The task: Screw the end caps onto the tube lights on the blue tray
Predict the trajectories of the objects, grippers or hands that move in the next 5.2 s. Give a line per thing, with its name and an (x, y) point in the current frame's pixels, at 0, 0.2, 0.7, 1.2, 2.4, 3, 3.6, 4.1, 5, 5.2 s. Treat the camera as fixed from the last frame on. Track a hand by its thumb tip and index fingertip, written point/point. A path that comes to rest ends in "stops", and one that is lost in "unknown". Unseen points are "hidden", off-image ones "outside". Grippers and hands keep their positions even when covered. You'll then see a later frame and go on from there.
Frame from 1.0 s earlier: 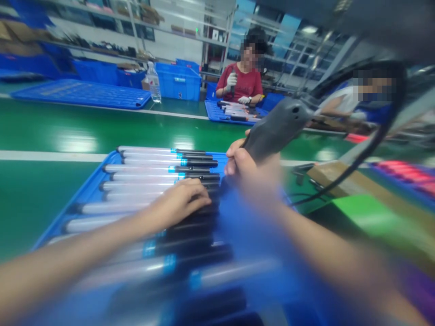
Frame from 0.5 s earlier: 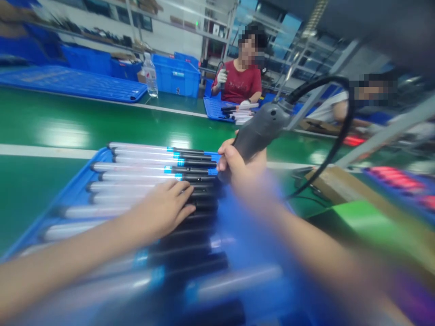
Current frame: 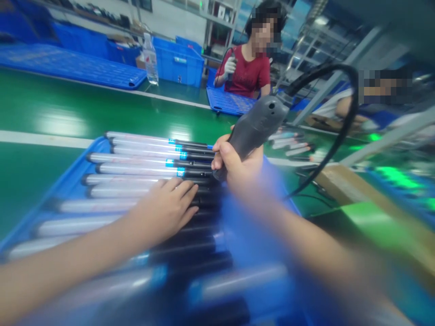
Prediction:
black electric screwdriver: (253, 132) (248, 134) (248, 130) (272, 123) (226, 121) (218, 117) (246, 100) (279, 122) (229, 119) (228, 119)
left hand: (197, 206)/(197, 188) (197, 205)/(196, 188) (195, 204)/(196, 188) (215, 194)/(208, 198) (179, 212)/(183, 192) (179, 211)/(182, 193) (191, 201)/(188, 187) (219, 193)/(213, 195) (192, 183)/(192, 172) (192, 182)/(193, 172)
right hand: (220, 143)/(233, 133) (219, 143)/(234, 134) (221, 137)/(233, 138) (234, 133)/(244, 131) (197, 132)/(212, 125) (193, 123)/(210, 125) (208, 114)/(217, 120) (242, 131)/(247, 132) (202, 126)/(213, 126) (201, 128)/(211, 129)

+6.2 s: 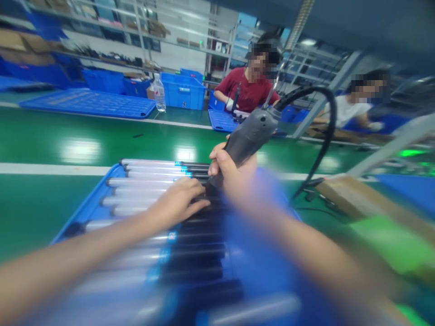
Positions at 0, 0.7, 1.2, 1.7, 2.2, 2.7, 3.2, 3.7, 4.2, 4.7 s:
black electric screwdriver: (247, 139) (250, 142) (212, 144) (208, 141) (232, 133) (241, 136) (222, 138) (223, 136) (250, 131) (262, 133)
left hand: (206, 201)/(203, 196) (189, 199)/(187, 182) (194, 202)/(191, 184) (192, 201)/(191, 185) (209, 185)/(205, 191) (196, 190)/(195, 176) (198, 193)/(198, 179) (196, 193)/(197, 179) (219, 185)/(215, 191) (188, 181)/(186, 171)
right hand: (216, 150)/(224, 149) (224, 149)/(229, 150) (192, 149)/(202, 146) (188, 149)/(201, 145) (206, 142)/(214, 141) (219, 140)/(227, 139) (204, 142)/(213, 140) (204, 140)/(215, 138) (221, 141)/(224, 146) (235, 142)/(239, 146)

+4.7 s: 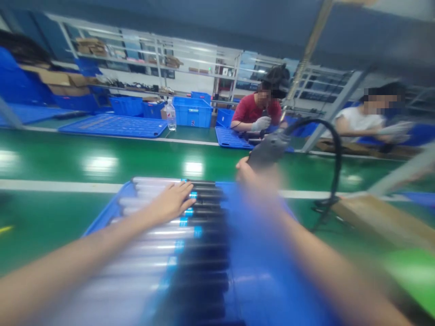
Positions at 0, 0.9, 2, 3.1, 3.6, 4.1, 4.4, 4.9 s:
black electric screwdriver: (265, 154) (218, 150) (238, 149) (217, 147) (209, 148) (210, 150) (234, 140) (275, 172)
left hand: (194, 198)/(193, 187) (192, 202)/(194, 194) (213, 204)/(209, 210) (189, 191)/(188, 184) (190, 192)/(190, 186) (189, 192)/(189, 192) (189, 186)/(192, 183) (201, 178)/(194, 178)
right hand: (238, 162)/(242, 166) (202, 155)/(210, 154) (211, 158)/(215, 161) (202, 152)/(209, 150) (194, 152)/(203, 150) (196, 151)/(204, 149) (214, 142)/(220, 143) (251, 183)/(257, 182)

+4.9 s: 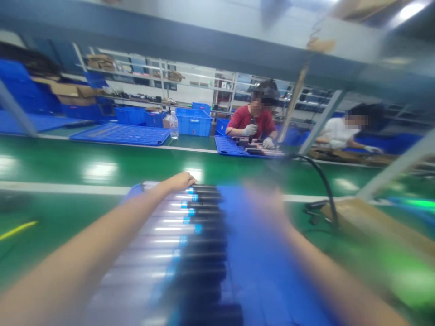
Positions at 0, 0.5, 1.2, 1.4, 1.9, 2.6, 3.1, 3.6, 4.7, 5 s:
black electric screwdriver: (265, 177) (272, 191) (267, 190) (264, 193) (262, 192) (259, 198) (260, 198) (255, 195) (260, 199) (261, 198)
bunch of tube lights with blue bands: (180, 232) (180, 232) (180, 232) (180, 232) (180, 232) (180, 232) (180, 232) (174, 260) (178, 222) (179, 214)
left hand: (201, 183)/(195, 183) outside/(173, 316) outside outside outside outside outside outside (138, 271)/(164, 251) (148, 251)/(168, 234)
right hand: (245, 185)/(250, 186) (252, 199)/(260, 194) (249, 201)/(260, 195) (247, 203)/(256, 195) (246, 206)/(252, 198) (243, 208)/(249, 201) (243, 208)/(250, 201) (241, 204)/(245, 198) stops

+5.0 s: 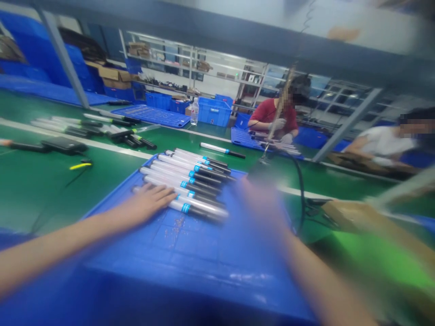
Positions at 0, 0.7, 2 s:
black electric screwdriver: (260, 177) (256, 169) (259, 169)
bunch of tube lights with blue bands: (188, 183) (193, 163) (232, 158)
left hand: (160, 202)/(176, 195) (174, 173)/(186, 169) (224, 163)/(226, 155)

